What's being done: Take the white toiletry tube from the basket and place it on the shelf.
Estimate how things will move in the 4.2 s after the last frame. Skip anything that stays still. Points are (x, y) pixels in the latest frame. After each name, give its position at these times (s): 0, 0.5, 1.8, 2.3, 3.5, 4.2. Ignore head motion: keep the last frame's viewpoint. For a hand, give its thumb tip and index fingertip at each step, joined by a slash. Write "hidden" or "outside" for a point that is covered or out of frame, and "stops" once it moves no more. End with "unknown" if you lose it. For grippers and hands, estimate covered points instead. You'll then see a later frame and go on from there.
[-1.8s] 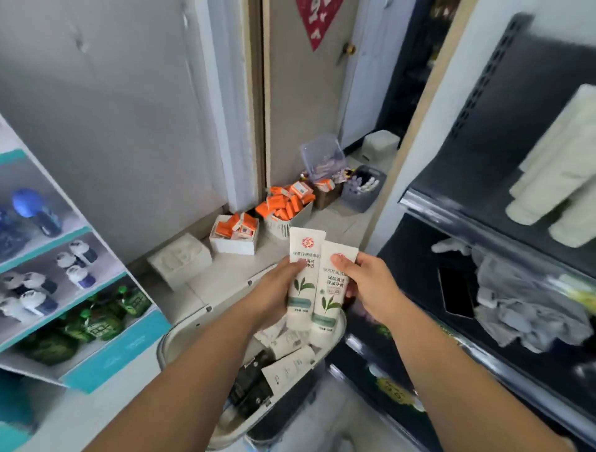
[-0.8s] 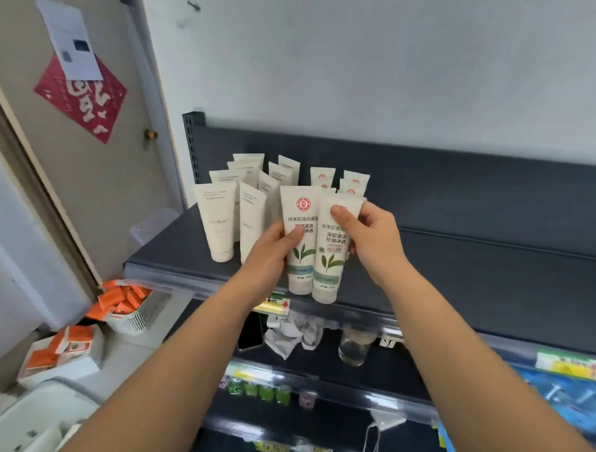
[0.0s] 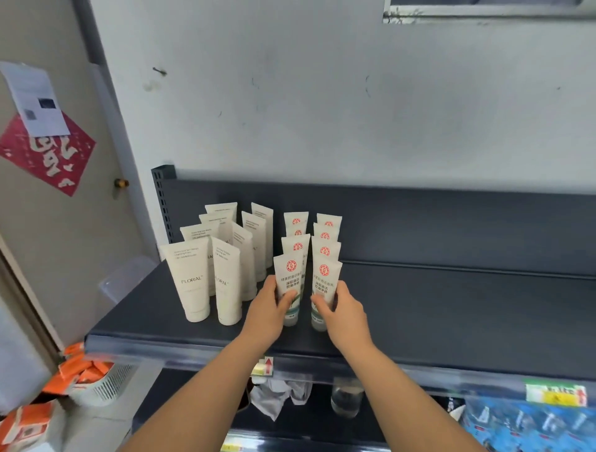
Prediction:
left hand: (294, 291)/(288, 280) (277, 321)/(262, 295) outside outside outside outside
right hand: (314, 295)/(324, 289) (331, 322)/(344, 303) outside/(24, 424) outside outside outside

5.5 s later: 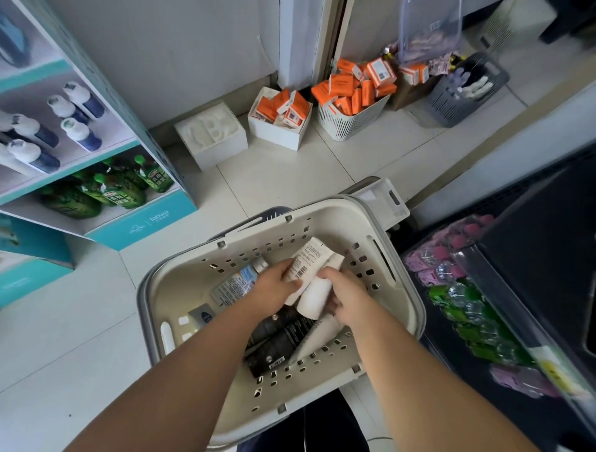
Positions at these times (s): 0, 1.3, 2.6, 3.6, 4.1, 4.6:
short white tube with blue logo: (307, 264) outside hidden hidden hidden hidden
short white tube with blue logo: (319, 291) outside hidden hidden hidden hidden
left hand: (300, 281)/(294, 261) outside unknown
right hand: (315, 275)/(317, 268) outside unknown

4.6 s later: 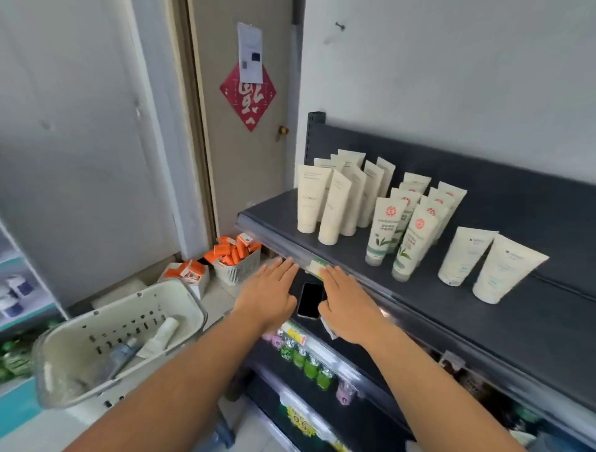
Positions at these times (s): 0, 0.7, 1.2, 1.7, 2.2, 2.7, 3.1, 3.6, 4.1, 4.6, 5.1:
short white tube with blue logo: (158, 338) (158, 338) (158, 338) (158, 338) (158, 338) (162, 332) (151, 323) (116, 303) (138, 254) (212, 253) (341, 297)
short white tube with blue logo: hidden hidden (148, 369) (148, 369) (138, 372) (157, 350) (159, 341) (130, 293) (163, 258) (234, 253) (385, 300)
left hand: (291, 291)/(296, 257) (113, 296)/(118, 263) (102, 306)/(100, 284) (107, 336)/(115, 316) (131, 357)/(144, 339) (158, 342)/(152, 330) (148, 334)/(143, 325) (131, 288)/(134, 298) (138, 260)/(146, 247) (202, 251)/(207, 252) (325, 301)/(339, 294)
right hand: (322, 295)/(322, 263) (156, 285)/(160, 257) (144, 290)/(144, 271) (157, 332)/(150, 324) (164, 362)/(159, 361) (178, 354)/(176, 345) (175, 353)/(177, 341) (132, 302)/(143, 295) (162, 269)/(171, 261) (243, 258)/(243, 252) (390, 295)/(384, 280)

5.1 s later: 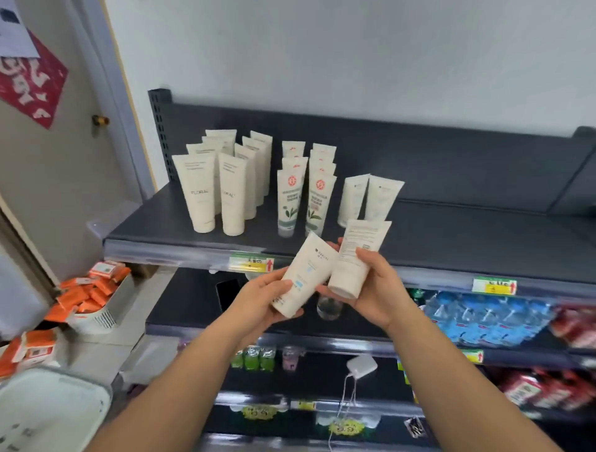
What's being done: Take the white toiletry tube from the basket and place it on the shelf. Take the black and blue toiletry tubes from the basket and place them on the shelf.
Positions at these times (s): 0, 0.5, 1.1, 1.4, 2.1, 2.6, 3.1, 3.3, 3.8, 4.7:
short white tube with blue logo: (304, 274) (374, 235) (366, 218) (363, 216) (368, 212) (373, 216) (373, 216) (373, 216) hidden hidden
short white tube with blue logo: (358, 257) (426, 233) (401, 220) (400, 218) (405, 216) (408, 220) (408, 220) (408, 220) hidden hidden
left hand: (290, 285)/(297, 272) (370, 246)/(370, 232) (371, 232)/(359, 213) (366, 232)/(353, 214) (371, 235)/(354, 214) (339, 267)/(328, 235) (274, 289)/(261, 249) (214, 301)/(202, 258) (26, 379)/(2, 332) outside
right hand: (352, 252)/(335, 242) (416, 229)/(406, 222) (375, 237)/(405, 221) (380, 241)/(399, 224) (390, 244)/(399, 231) (408, 266)/(400, 261) (333, 274)/(331, 242) (284, 278)/(281, 244) (119, 329)/(117, 285) outside

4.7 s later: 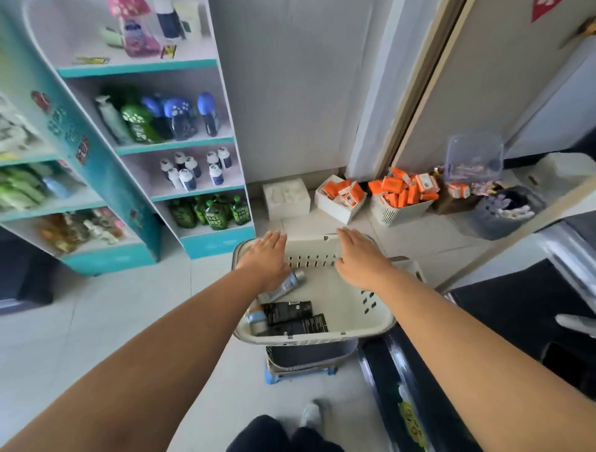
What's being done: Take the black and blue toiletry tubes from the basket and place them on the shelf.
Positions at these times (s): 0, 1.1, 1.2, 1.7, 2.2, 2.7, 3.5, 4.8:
black and lime tube with red label: (300, 327) (300, 327) (300, 327) (300, 326) (306, 328) (300, 310) (309, 276) (438, 289)
black and lime tube with purple label: (287, 311) (287, 311) (287, 311) (295, 308) (311, 305) (325, 303) (330, 280) (482, 317)
left hand: (289, 261)/(283, 228) (262, 324)/(268, 301) (262, 324)/(268, 306) (267, 330)/(274, 320) (275, 335)/(290, 317) (283, 317)/(279, 304) (309, 286)/(311, 283) (442, 297)/(447, 290)
right hand: (337, 256)/(340, 225) (299, 322)/(290, 301) (302, 323)/(292, 305) (329, 309)/(322, 302) (335, 312)/(330, 298) (328, 315)/(332, 305) (318, 282)/(318, 275) (470, 310)/(476, 303)

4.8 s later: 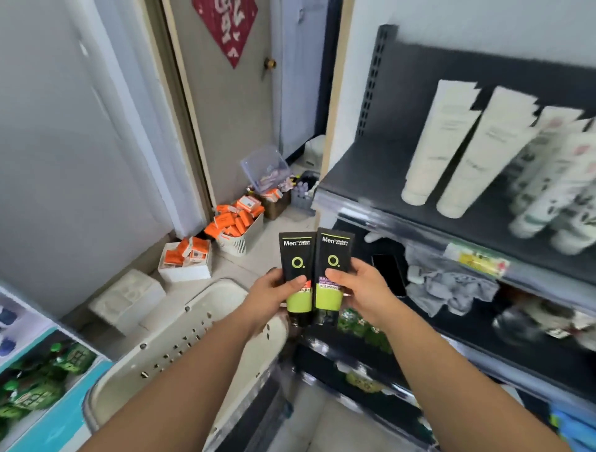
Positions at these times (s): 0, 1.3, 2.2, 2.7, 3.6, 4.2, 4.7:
black and lime tube with red label: (298, 276) outside outside outside outside outside outside
black and lime tube with purple label: (332, 274) outside outside outside outside outside outside
left hand: (304, 280)/(304, 272) outside outside outside outside outside outside
right hand: (323, 275)/(325, 267) outside outside outside outside outside outside

